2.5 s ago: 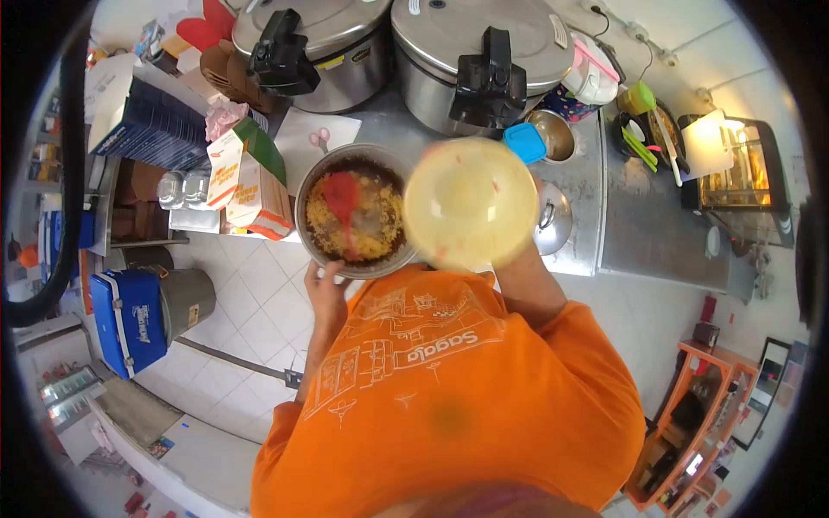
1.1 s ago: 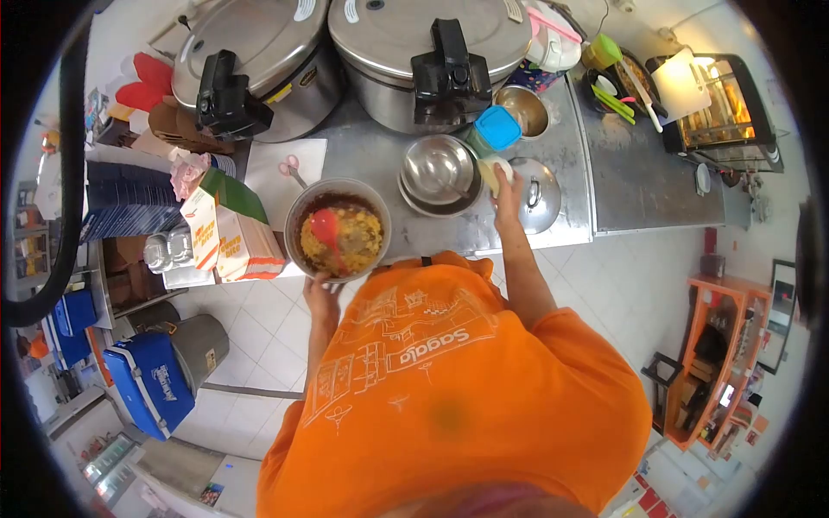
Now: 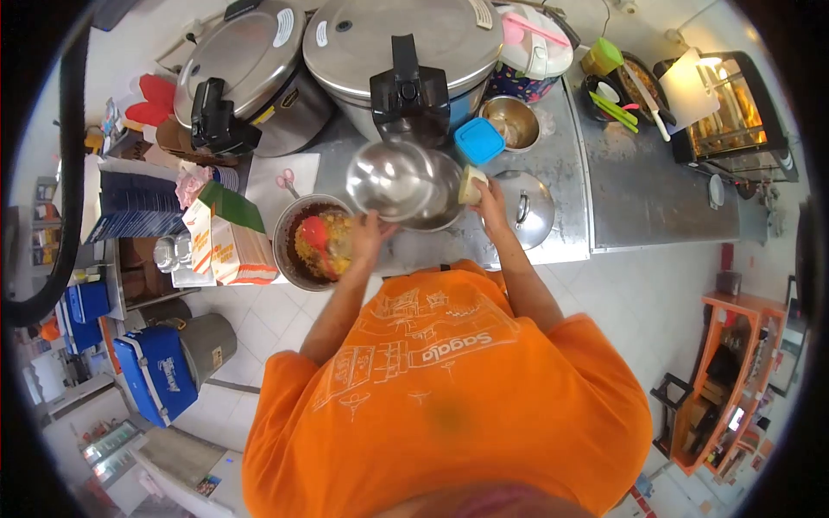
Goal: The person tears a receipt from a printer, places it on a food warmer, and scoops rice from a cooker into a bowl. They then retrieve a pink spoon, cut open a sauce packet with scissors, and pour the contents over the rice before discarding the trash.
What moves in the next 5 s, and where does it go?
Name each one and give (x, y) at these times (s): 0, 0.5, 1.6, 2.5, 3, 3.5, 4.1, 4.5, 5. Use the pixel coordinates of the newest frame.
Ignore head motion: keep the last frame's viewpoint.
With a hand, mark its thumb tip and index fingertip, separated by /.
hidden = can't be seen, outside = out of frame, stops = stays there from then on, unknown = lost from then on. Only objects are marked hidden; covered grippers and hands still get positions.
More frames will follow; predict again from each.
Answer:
metal pot with yellow food scraps: (317, 242) (317, 242) (316, 244) (325, 251) (322, 273) (317, 294) (331, 337) (320, 365) (287, 436)
small cream plastic bowl: (471, 185) (380, 203) (380, 203) (380, 203) (380, 203) (372, 195) (329, 253) (326, 387) (283, 440)
red rice paddle: (316, 236) (316, 236) (316, 236) (366, 195) (365, 204) (363, 201) (320, 265) (319, 400) (276, 454)
small steel bowl: (390, 180) (336, 159) (330, 167) stops
left hand: (373, 209)/(375, 208) (314, 176)/(317, 181) (292, 278)/(282, 276) (301, 294)/(302, 292) (305, 317)/(299, 305) (308, 339)/(299, 330) (339, 379)/(333, 376) (338, 408)/(331, 405) (297, 463)/(295, 461)
right hand: (475, 180)/(479, 175) (428, 204)/(436, 180) (358, 209)/(343, 194) (368, 217)/(382, 215) (368, 217)/(379, 208) (358, 225)/(359, 174) (325, 291)/(308, 254) (325, 404)/(303, 396) (282, 462)/(263, 454)

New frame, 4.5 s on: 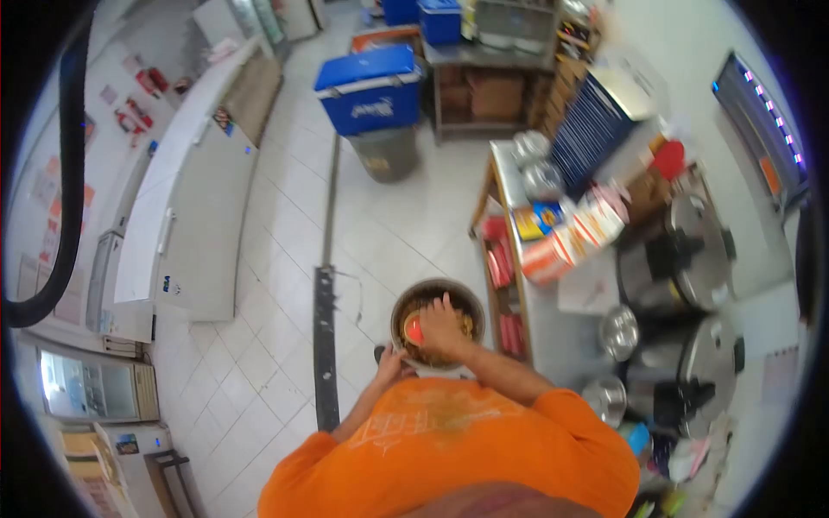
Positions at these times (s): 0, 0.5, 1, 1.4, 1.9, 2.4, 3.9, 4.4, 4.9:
metal pot with yellow food scraps: (438, 322) (319, 254) (263, 173) (242, 126) (267, 71) (263, 56) outside outside outside
small cream plastic bowl: (414, 329) (325, 256) (266, 158) (258, 107) (306, 55) (306, 33) outside outside outside
red rice paddle: (416, 330) (316, 251) (260, 148) (253, 98) (301, 50) (302, 28) outside outside outside
left hand: (407, 351)/(402, 337) (299, 272)/(295, 265) (251, 185)/(248, 194) (233, 132)/(228, 141) (262, 78)/(265, 80) (262, 57)/(261, 62) outside outside outside
right hand: (422, 343)/(429, 317) (313, 262)/(319, 235) (260, 146)/(260, 132) (251, 95)/(252, 88) (294, 47)/(300, 43) (297, 25)/(301, 23) outside outside outside

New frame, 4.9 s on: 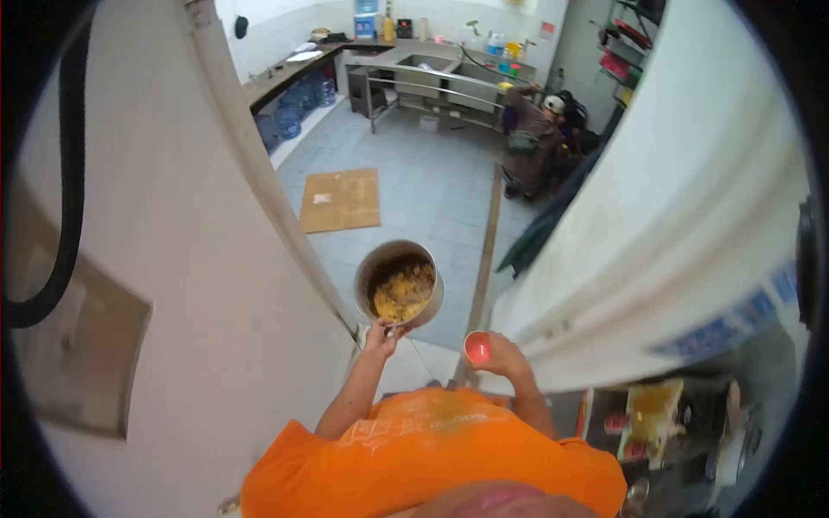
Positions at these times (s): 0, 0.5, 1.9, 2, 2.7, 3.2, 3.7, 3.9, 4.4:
metal pot with yellow food scraps: (399, 285) (350, 226) (367, 61) (376, 55) (399, 54) stops
small cream plastic bowl: (478, 348) (416, 174) (408, 69) (410, 68) (414, 62) (411, 56) (407, 60) (401, 56) (399, 40)
red rice paddle: (478, 350) (417, 174) (409, 69) (411, 68) (414, 62) (410, 56) (406, 54) (400, 48) (400, 36)
left hand: (387, 322)/(388, 317) (347, 251)/(338, 255) (363, 66)/(363, 71) (372, 58)/(374, 64) (395, 53)/(394, 59) (411, 55)/(412, 64) (407, 56)/(411, 62) (398, 52)/(403, 58) (394, 36)/(396, 42)
right hand: (470, 363)/(477, 348) (416, 184)/(414, 174) (406, 70)/(412, 68) (409, 69)/(415, 68) (408, 60)/(420, 63) (404, 55)/(416, 57) (403, 55)/(412, 55) (401, 49)/(405, 49) (399, 39)/(405, 38)

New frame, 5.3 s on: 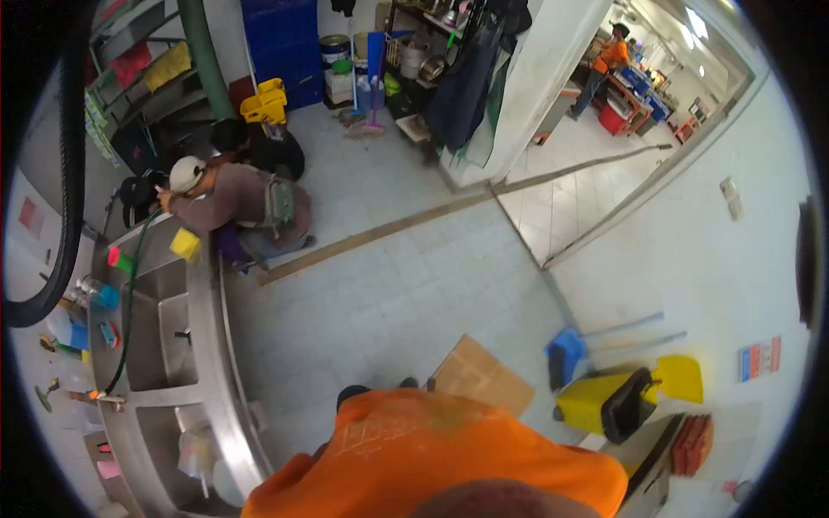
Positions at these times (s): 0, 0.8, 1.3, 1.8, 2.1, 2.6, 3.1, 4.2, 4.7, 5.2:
bright pink rice paddle: hidden hidden (478, 7) (478, 7) (482, 7) (447, 11) (457, 31) (447, 31) stops
left hand: (328, 415)/(334, 420) (415, 110)/(416, 114) (412, 55)/(414, 57) outside (481, 7)/(483, 8) (437, 1)/(455, 4) (468, 16)/(473, 14) (472, 6)/(477, 6) (474, 7)/(479, 3) outside
right hand: (510, 404)/(517, 405) (521, 215)/(522, 226) (439, 63)/(436, 65) (433, 25)/(433, 29) (441, 31)/(442, 32) (437, 18)/(440, 20) (450, 28)/(446, 34) (443, 28)/(443, 33) stops

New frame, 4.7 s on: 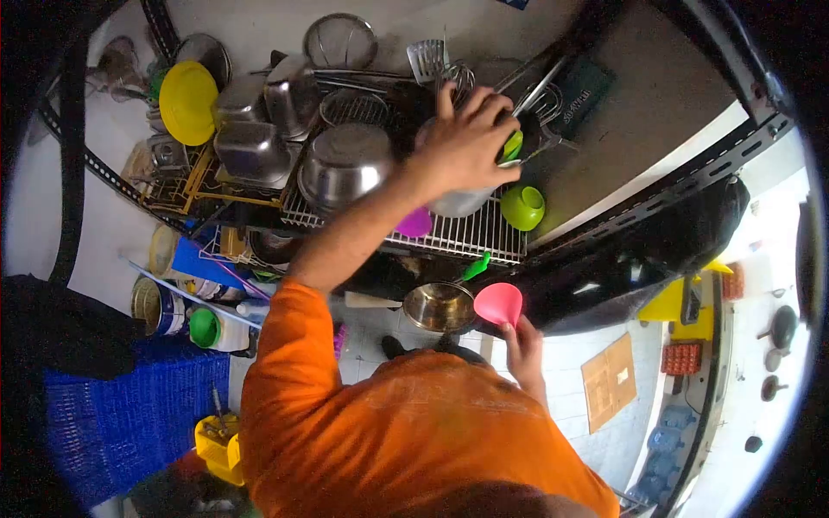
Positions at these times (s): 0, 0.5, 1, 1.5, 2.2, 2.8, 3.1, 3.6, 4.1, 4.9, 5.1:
bright pink rice paddle: (500, 307) (511, 313) (583, 320) (686, 304) (649, 262) (612, 94) (572, 75) (554, 45) (540, 26) (524, 11) outside
left hand: (512, 163)/(510, 130) (500, 119)/(490, 91) (486, 319)/(479, 319) (630, 361)/(623, 357) (654, 214)/(646, 207) (612, 130)/(603, 129) (580, 97)/(568, 96) (570, 31)/(566, 30) (519, 27)/(510, 29) (495, 9)/(493, 12) (489, 2)/(488, 4)
right hand: (505, 322)/(503, 322) (517, 328)/(516, 332) (585, 337)/(585, 330) (684, 326)/(680, 320) (657, 267)/(655, 270) (620, 100)/(617, 98) (577, 80)/(575, 77) (585, 94)/(587, 100) (544, 28)/(542, 30) (526, 12)/(526, 13) outside

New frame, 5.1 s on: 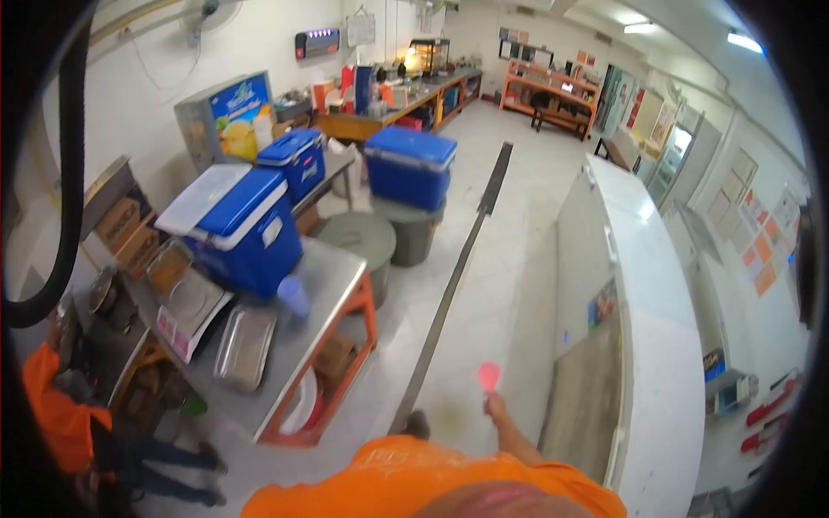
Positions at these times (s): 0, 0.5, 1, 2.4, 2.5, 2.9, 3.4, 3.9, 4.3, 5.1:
bright pink rice paddle: (488, 378) (503, 256) (505, 190) (444, 85) (435, 82) (403, 76) (412, 80) (397, 62) (387, 67) (383, 64)
small pale plastic bowl: hidden hidden hidden (413, 67) (413, 67) (407, 71) (410, 77) (414, 87) stops
left hand: (325, 483)/(319, 490) (488, 241)/(484, 243) (477, 143)/(476, 144) (432, 80)/(429, 81) (428, 79)/(425, 79) (415, 71)/(411, 71) (398, 71)/(394, 71) stops
right hand: (485, 392)/(481, 395) (526, 325)/(525, 331) (509, 195)/(506, 197) (443, 85)/(443, 88) (435, 83)/(436, 85) (407, 75)/(407, 76) (415, 80)/(413, 79) (399, 63)/(398, 62) (391, 68)/(389, 68) (388, 65)/(385, 66)

